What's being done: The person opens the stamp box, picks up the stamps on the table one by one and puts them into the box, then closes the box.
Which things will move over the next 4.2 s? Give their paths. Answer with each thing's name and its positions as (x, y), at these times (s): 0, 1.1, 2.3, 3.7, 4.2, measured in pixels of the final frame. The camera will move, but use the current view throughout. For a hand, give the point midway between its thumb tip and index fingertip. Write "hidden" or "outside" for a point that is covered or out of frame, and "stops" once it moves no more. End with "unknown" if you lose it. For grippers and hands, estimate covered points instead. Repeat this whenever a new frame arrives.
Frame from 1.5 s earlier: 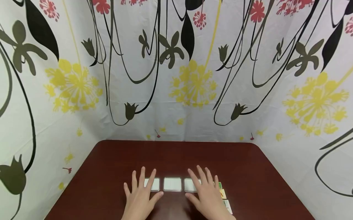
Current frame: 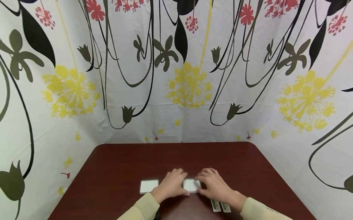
clear plastic box lid: (192, 185) (192, 185) (192, 184) (191, 168) (190, 161)
left hand: (192, 184) (192, 188) (192, 187) (190, 169) (189, 163)
right hand: (199, 186) (197, 188) (198, 187) (199, 171) (198, 164)

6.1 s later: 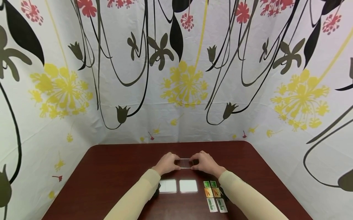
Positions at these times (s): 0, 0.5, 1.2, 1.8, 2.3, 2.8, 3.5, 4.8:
left hand: (184, 164) (184, 164) (177, 160) (170, 168) (166, 182) (167, 187) stops
right hand: (193, 165) (193, 165) (191, 162) (182, 170) (176, 184) (175, 189) stops

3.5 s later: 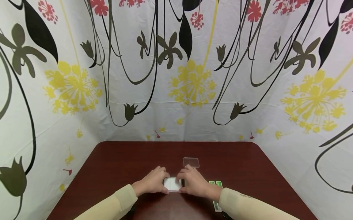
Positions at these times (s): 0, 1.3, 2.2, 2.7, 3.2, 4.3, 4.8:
clear plastic box lid: (173, 184) (173, 184) (172, 178) (173, 168) (172, 161) stops
left hand: (173, 187) (173, 187) (171, 179) (172, 170) (171, 162) stops
right hand: (180, 188) (181, 188) (181, 182) (182, 172) (181, 164) stops

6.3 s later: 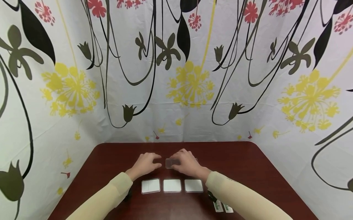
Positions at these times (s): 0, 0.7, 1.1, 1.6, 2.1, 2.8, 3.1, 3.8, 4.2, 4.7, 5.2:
clear plastic box lid: (151, 186) (151, 186) (151, 186) (150, 186) (150, 186) (150, 187) (150, 186) (150, 187) (150, 186) (150, 181) (150, 169)
left hand: (165, 161) (154, 165) (151, 177) (151, 186) (151, 188) (152, 189) (152, 189) (151, 189) (152, 189) (150, 182) (151, 170)
right hand: (174, 163) (161, 171) (158, 181) (157, 187) (157, 189) (158, 190) (157, 189) (157, 189) (157, 189) (157, 183) (159, 171)

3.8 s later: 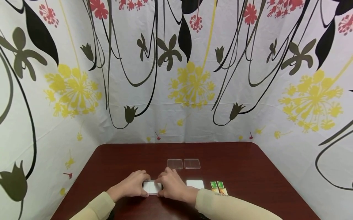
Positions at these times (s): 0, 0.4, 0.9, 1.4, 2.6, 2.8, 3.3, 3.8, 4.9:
clear plastic box lid: (152, 187) (152, 186) (152, 181) (152, 169) (157, 164) stops
left hand: (153, 190) (153, 189) (152, 182) (153, 170) (156, 166) (156, 166) (155, 166) (155, 164) (177, 172)
right hand: (159, 189) (159, 189) (159, 183) (161, 171) (164, 166) (164, 166) (164, 166) (165, 164) (193, 164)

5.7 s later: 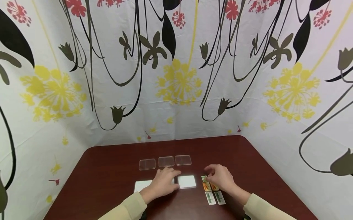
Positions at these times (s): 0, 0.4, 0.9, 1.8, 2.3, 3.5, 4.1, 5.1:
small green stamp: (205, 178) (205, 178) (205, 178) (203, 178) (204, 175) (192, 178) stops
right hand: (208, 175) (207, 178) (208, 179) (206, 177) (208, 174) (197, 177) stops

